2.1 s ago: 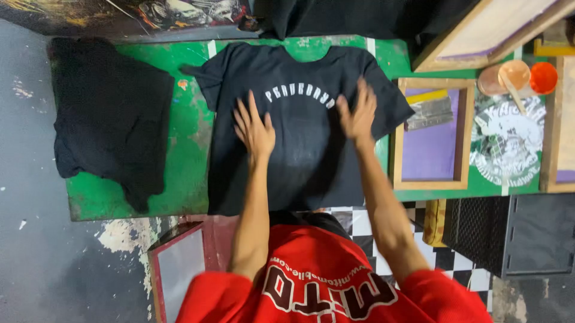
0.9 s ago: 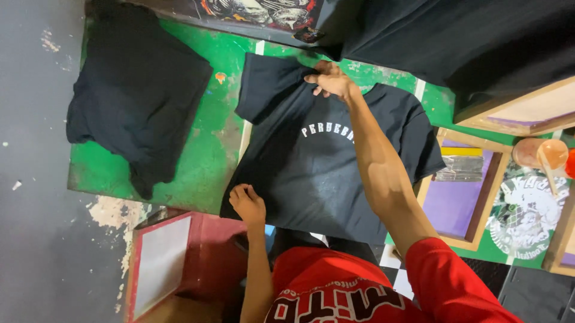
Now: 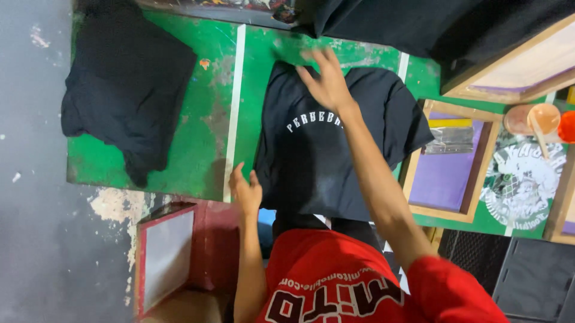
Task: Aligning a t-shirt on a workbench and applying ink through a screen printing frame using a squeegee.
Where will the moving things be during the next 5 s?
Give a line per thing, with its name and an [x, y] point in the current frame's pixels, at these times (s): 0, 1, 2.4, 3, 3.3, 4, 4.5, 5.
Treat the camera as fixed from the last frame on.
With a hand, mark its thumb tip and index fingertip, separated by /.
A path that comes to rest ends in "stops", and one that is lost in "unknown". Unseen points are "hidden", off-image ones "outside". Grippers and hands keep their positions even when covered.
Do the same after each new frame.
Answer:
black t-shirt with white lettering: [325, 144] [326, 134] [352, 155] [353, 150] [362, 135] [344, 131] [340, 131] [329, 124]
left hand: [253, 174]/[241, 165] [266, 93]/[258, 83] [400, 81]/[404, 68] [397, 43]/[383, 52] unknown
right hand: [300, 70]/[304, 55] [358, 140]/[379, 128] [397, 216]/[401, 217] [383, 239]/[385, 238] [393, 218]/[393, 220] [399, 212]/[397, 216] [386, 195]/[392, 196] [360, 86]/[375, 70]

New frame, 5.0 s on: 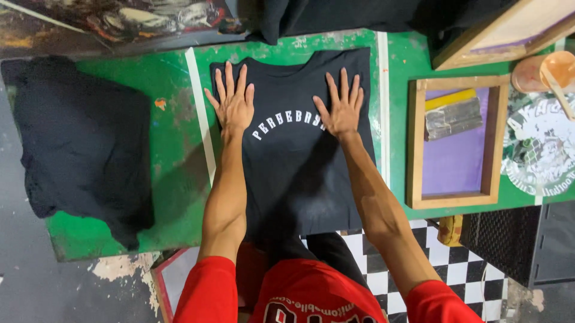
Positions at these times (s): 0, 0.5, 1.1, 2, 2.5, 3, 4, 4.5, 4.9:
black t-shirt with white lettering: [295, 144] [290, 134] [284, 128] [298, 119] stops
small wooden screen frame with purple mesh: [457, 142] [457, 142] [457, 142] [425, 116] [422, 127] [417, 127] [286, 130] [289, 129] [290, 127]
squeegee with yellow blade: [452, 114] [452, 114] [452, 114] [452, 114] [452, 114] [452, 114] [287, 108] [286, 107] [289, 101]
left hand: [251, 86]/[245, 67] [242, 113]/[223, 98] [229, 211]/[222, 211] [419, 169]/[421, 162] [451, 137]/[452, 121] [428, 131]/[417, 122] [261, 134]/[250, 127] [258, 133]/[247, 125] [282, 136]/[277, 99]
right hand: [313, 97]/[327, 73] [341, 110]/[361, 96] [360, 198]/[370, 192] [484, 170]/[490, 162] [509, 144]/[520, 132] [503, 146]/[516, 128] [334, 145]/[345, 132] [331, 139]/[342, 133] [335, 136]/[342, 119]

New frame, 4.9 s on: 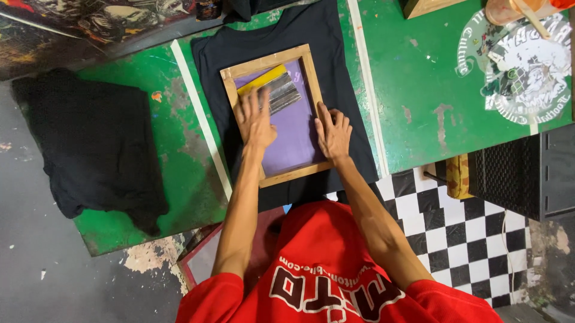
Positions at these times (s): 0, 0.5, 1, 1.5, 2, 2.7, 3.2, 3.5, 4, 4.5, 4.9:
squeegee with yellow blade: [270, 91] [272, 89] [274, 84] [272, 86] [280, 119] [275, 85] [289, 156] [280, 95] [288, 152] [277, 75] [285, 145]
left hand: [267, 125]/[256, 90] [275, 114]/[278, 76] [270, 98]/[278, 72] [271, 99]/[276, 73] [281, 129]/[286, 106] [274, 103]/[282, 72] [288, 174]/[294, 146] [282, 116]/[287, 84] [289, 169]/[294, 142] [275, 99]/[284, 69] [287, 166]/[291, 135]

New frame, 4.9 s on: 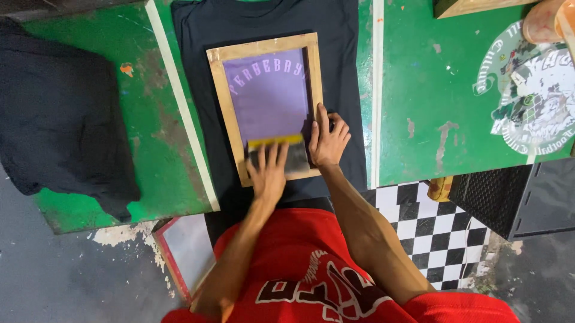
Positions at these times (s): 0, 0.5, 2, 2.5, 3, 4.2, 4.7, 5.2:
small wooden screen frame with purple mesh: [268, 109] [267, 111] [261, 122] [257, 143] [252, 152] [266, 126] [263, 120] [262, 121]
squeegee with yellow blade: [278, 155] [268, 86] [246, 112] [246, 112] [246, 112] [260, 97] [258, 101] [262, 151]
left hand: [278, 172]/[284, 140] [266, 110]/[274, 74] [261, 192]/[246, 174] [241, 206]/[234, 192] [229, 212]/[222, 196] [259, 119]/[265, 81] [271, 128]/[266, 86] [271, 167]/[270, 135]
right hand: [316, 123]/[321, 105] [315, 125]/[320, 107] [298, 182]/[308, 156] [305, 198]/[308, 183] [300, 200]/[306, 180] [309, 138]/[312, 121] stops

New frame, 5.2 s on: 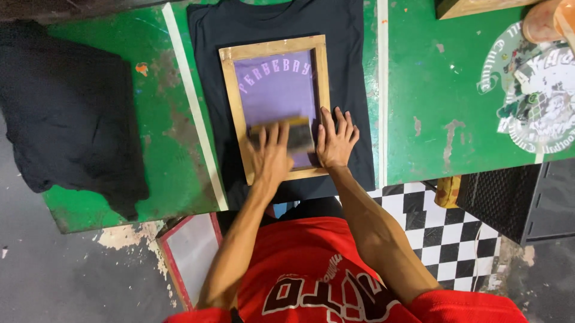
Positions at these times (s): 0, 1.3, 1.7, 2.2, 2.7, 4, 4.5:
squeegee with yellow blade: [280, 136] [281, 91] [288, 172] [278, 81] [280, 111] [282, 159] [276, 123]
left hand: [285, 157]/[285, 124] [284, 119]/[283, 82] [286, 184]/[289, 157] [278, 104]/[280, 67] [280, 127]/[282, 98] [282, 166]/[283, 140] [280, 141]/[276, 106]

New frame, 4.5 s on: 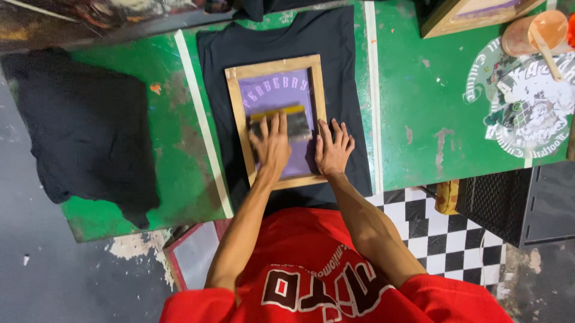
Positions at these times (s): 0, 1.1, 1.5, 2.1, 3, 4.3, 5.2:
small wooden screen frame with purple mesh: [279, 122] [279, 132] [275, 129] [275, 140] [280, 137] [286, 109] [284, 119]
squeegee with yellow blade: [279, 124] [271, 108] [271, 108] [271, 108] [271, 108] [286, 73] [287, 101]
left hand: [284, 147]/[280, 114] [276, 193]/[257, 174] [263, 191]/[254, 180] [255, 197]/[246, 183] [261, 198]/[256, 186] [284, 106]/[288, 69] [289, 131]/[287, 95]
right hand: [320, 139]/[322, 123] [314, 144]/[320, 126] [312, 189]/[314, 169] [320, 189]/[320, 173] [323, 190]/[323, 178] [327, 114]/[329, 95] [329, 121]/[331, 100]

